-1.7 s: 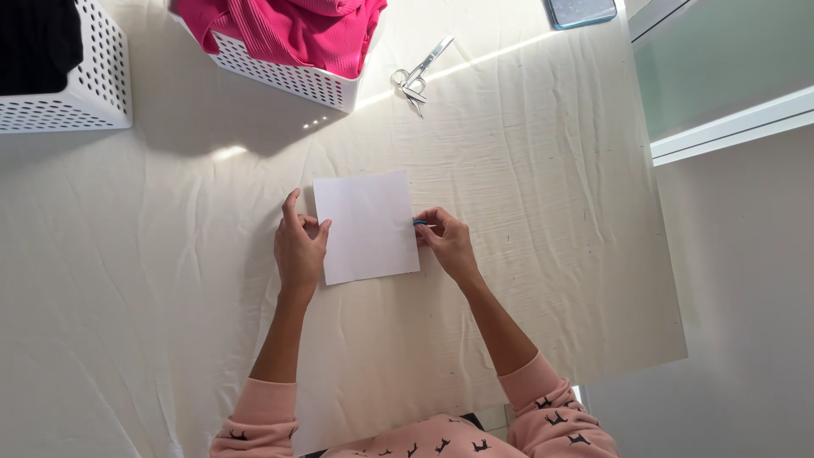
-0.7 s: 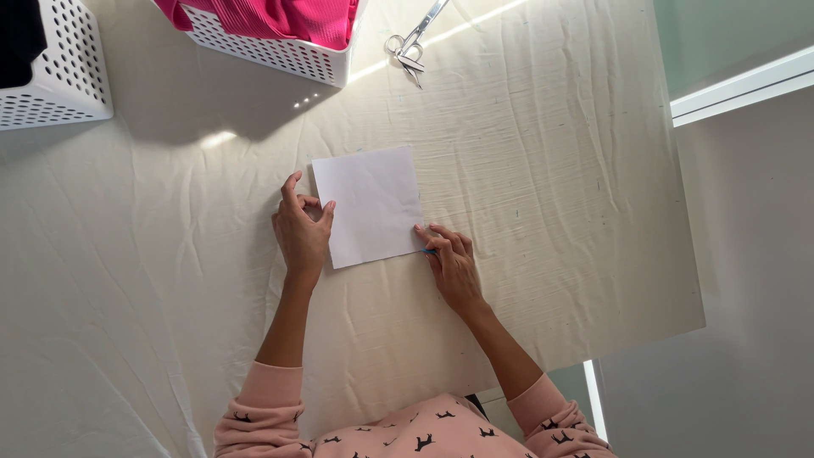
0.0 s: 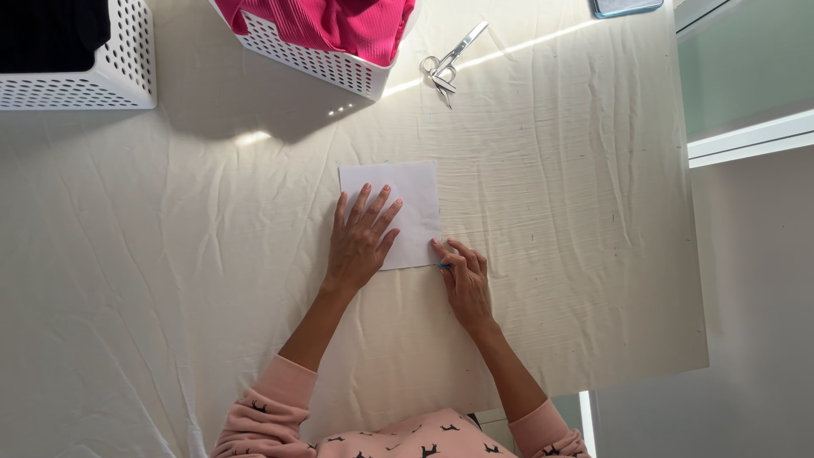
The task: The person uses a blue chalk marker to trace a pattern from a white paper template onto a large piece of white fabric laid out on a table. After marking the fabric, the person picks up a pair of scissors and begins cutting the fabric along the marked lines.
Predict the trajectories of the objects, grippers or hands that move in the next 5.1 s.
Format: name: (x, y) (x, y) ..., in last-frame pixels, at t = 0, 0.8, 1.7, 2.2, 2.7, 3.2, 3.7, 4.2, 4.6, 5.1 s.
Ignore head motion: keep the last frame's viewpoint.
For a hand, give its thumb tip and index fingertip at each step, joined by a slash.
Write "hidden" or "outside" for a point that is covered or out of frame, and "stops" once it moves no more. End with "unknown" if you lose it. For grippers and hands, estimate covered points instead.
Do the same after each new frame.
blue chalk marker: (444, 266) (443, 268) (446, 265) (471, 258) (476, 249) (452, 233) (439, 223) (435, 203) (437, 201) (432, 206)
left hand: (399, 228)/(401, 204) (416, 270)/(418, 234) (414, 267)/(417, 232) stops
right hand: (438, 264)/(440, 264) (438, 265)/(439, 265) (441, 263)/(443, 264) (467, 254)/(467, 255) (474, 249)/(476, 246) (449, 236)/(451, 229) (436, 228)/(439, 224) (435, 208)/(437, 203) (434, 207)/(436, 202) (427, 205)/(429, 204)

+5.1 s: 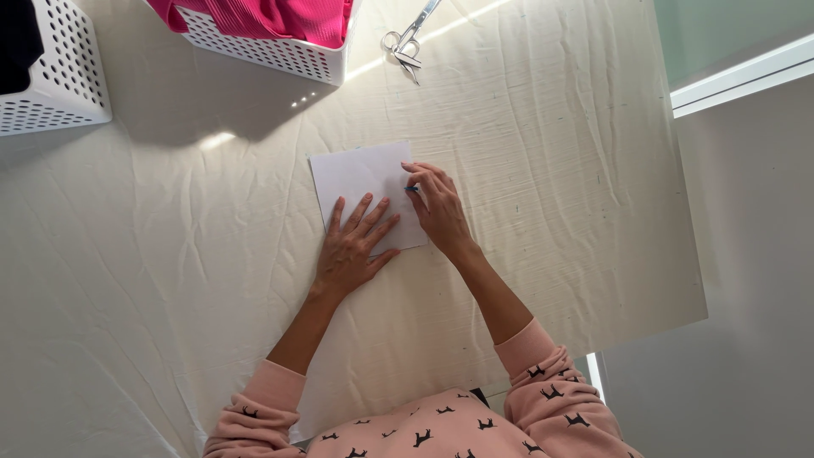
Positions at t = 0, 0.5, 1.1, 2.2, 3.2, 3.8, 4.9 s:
blue chalk marker: (411, 190) (406, 196) (406, 197) (313, 172) (361, 179) (320, 224) (325, 267)
left hand: (400, 250)/(401, 215) (400, 250)/(401, 215) (401, 252)/(401, 215) (391, 248)/(388, 222) (334, 202)/(342, 178) (333, 212)/(339, 174) (348, 241)/(354, 169)
right hand: (406, 189)/(407, 188) (400, 195)/(406, 196) (399, 197)/(405, 197) (319, 178)/(318, 169) (361, 182)/(367, 172) (321, 233)/(326, 227) (331, 270)/(325, 264)

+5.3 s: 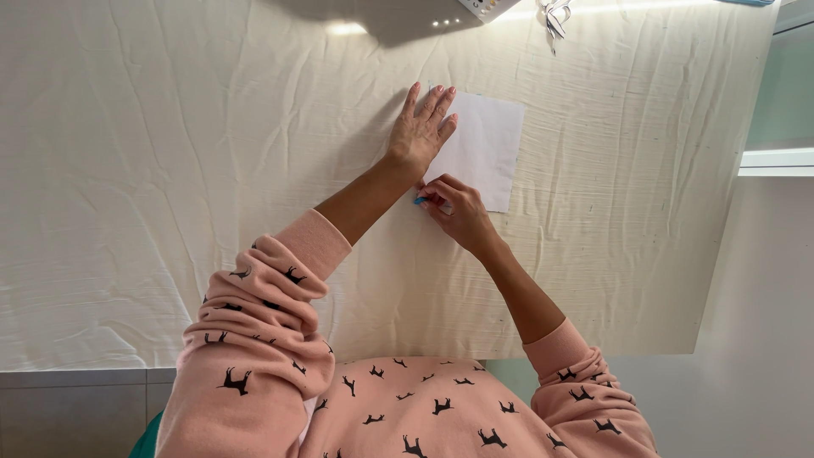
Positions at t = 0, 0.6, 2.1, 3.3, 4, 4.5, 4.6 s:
blue chalk marker: (420, 200) (467, 191) (521, 172) (482, 283) (547, 299) (561, 328) (554, 330)
left hand: (407, 169)/(451, 115) (415, 199)/(452, 111) (408, 193)/(445, 106) (413, 263)/(428, 238) (416, 262)/(430, 236) (411, 262)/(423, 235) (411, 262)/(423, 236)
right hand: (424, 202)/(423, 196) (467, 195)/(470, 189) (520, 177)/(523, 171) (485, 292)/(482, 285) (547, 302)/(549, 295) (560, 328)/(562, 327) (551, 329)/(553, 328)

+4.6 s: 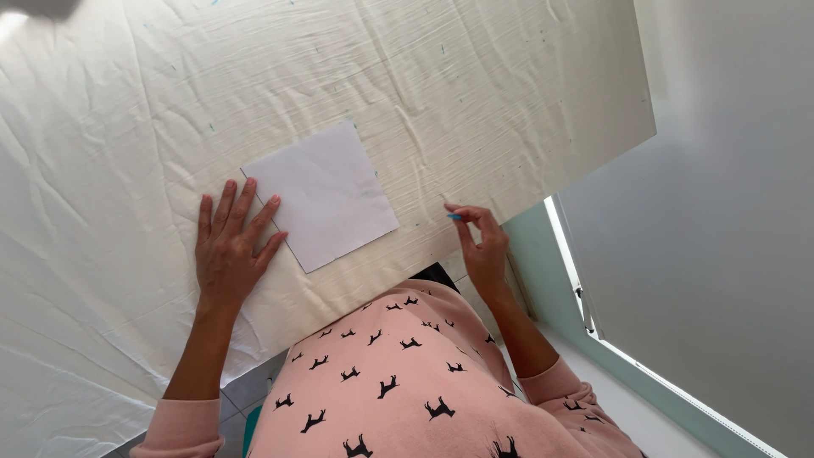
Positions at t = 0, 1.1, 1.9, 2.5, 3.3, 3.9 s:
blue chalk marker: (454, 216) (370, 193) (359, 189) (450, 135) (379, 175) (370, 176)
right hand: (452, 217)/(451, 215) (370, 193)/(365, 191) (356, 187)/(357, 187) (449, 134)/(450, 129) (383, 179)/(380, 171) (374, 183)/(368, 174)

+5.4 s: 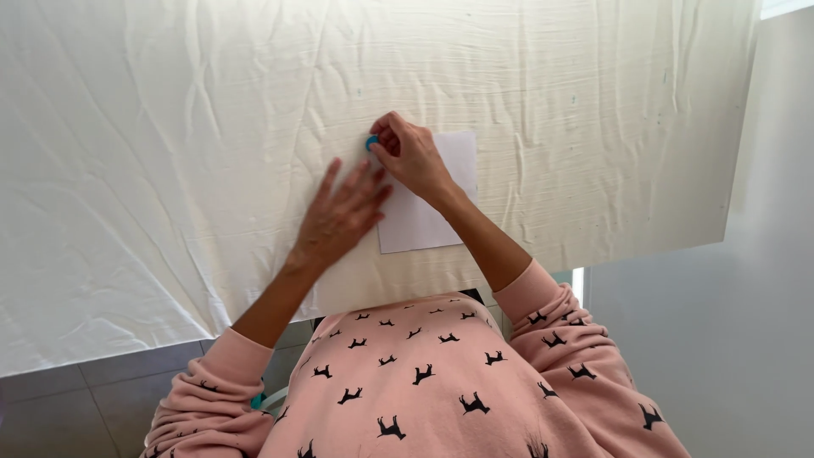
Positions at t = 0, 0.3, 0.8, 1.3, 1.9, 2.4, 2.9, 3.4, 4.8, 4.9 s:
blue chalk marker: (371, 142) (376, 144) (378, 184) (400, 215) (386, 249) (418, 251) (397, 251) (394, 252) hidden hidden
left hand: (385, 213)/(391, 187) (397, 247)/(402, 225) (395, 245)/(402, 226) (386, 233)/(397, 225) (390, 230)/(397, 223) (390, 240)/(400, 227) (386, 250)/(403, 227) (383, 248)/(402, 225) (383, 245)/(419, 237) (383, 244)/(418, 238)
right hand: (371, 149)/(373, 133) (376, 151)/(379, 141) (380, 191)/(379, 180) (398, 221)/(406, 212) (385, 255)/(392, 249) (417, 256)/(420, 242) (403, 254)/(398, 248) (405, 254)/(399, 252) (460, 246)/(455, 246) (468, 250)/(463, 246)

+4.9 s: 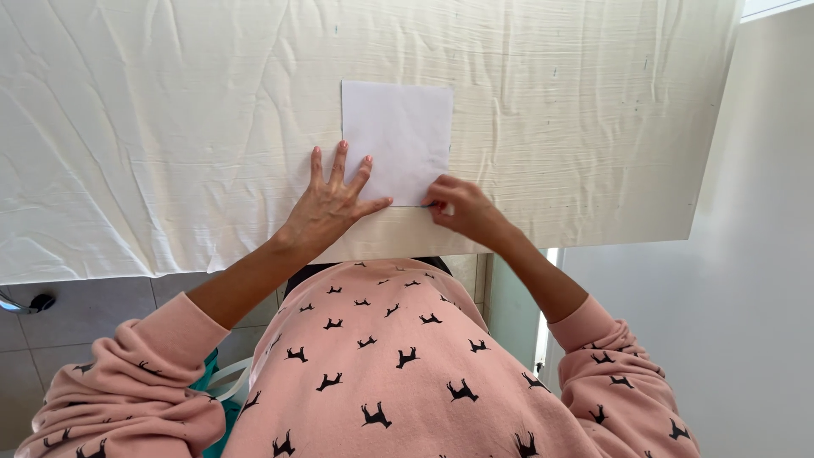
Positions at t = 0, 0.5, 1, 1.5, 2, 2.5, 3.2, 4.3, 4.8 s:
blue chalk marker: hidden (529, 163) (435, 171) (651, 171) (634, 175) (636, 175) (639, 175) (519, 267) (385, 324)
white square paper template: (396, 144) (396, 144) (398, 147) (640, 132) (623, 142) stops
left hand: (348, 199)/(385, 196) (346, 199)/(385, 195) (352, 199)/(387, 171) (176, 195)/(139, 161) (154, 198)/(128, 171) (150, 198)/(111, 163) (146, 195)/(126, 171) (259, 328)/(234, 297) (339, 371)/(344, 357)
right hand: (434, 211)/(429, 205) (526, 168)/(534, 163) (433, 179)/(437, 169) (647, 171)/(654, 173) (630, 178)/(637, 179) (632, 178)/(639, 178) (630, 177)/(638, 176) (513, 272)/(523, 267) (386, 326)/(386, 321)

